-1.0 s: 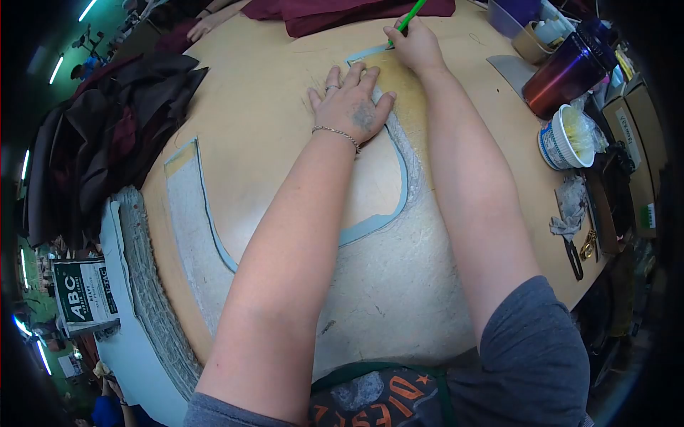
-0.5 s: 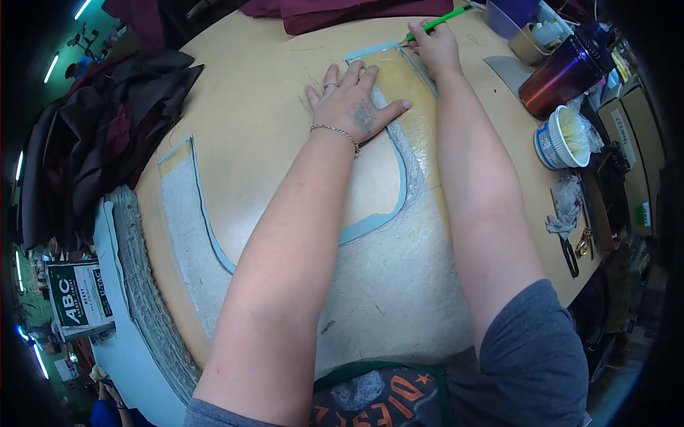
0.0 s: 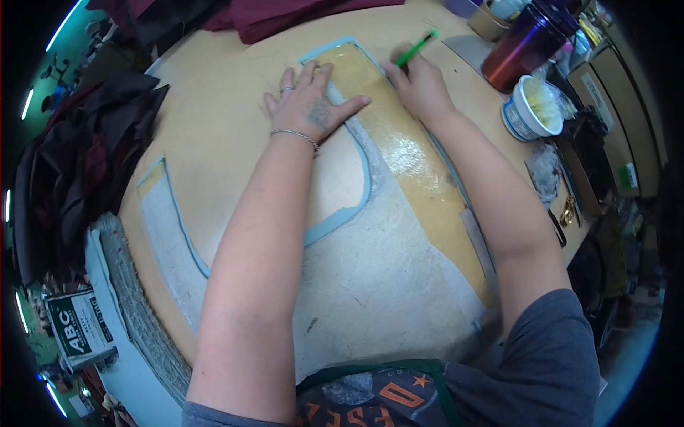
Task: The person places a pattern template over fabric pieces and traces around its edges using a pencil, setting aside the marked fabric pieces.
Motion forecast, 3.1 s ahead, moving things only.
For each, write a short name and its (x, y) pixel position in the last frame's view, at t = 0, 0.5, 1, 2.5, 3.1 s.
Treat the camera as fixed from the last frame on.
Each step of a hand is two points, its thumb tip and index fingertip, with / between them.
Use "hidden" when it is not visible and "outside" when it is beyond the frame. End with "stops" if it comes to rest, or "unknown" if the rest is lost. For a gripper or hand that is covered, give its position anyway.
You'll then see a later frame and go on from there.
green pencil: (414, 50) (561, 294) (393, 23) (551, 233) (481, 292)
grey U-shaped pattern template with yellow tape: (360, 265) (360, 265) (360, 265) (360, 265) (332, 305)
right hand: (383, 64)/(394, 62) (526, 287)/(532, 284) (366, 29)/(371, 32) (540, 235)/(528, 243) (485, 305)/(488, 283)

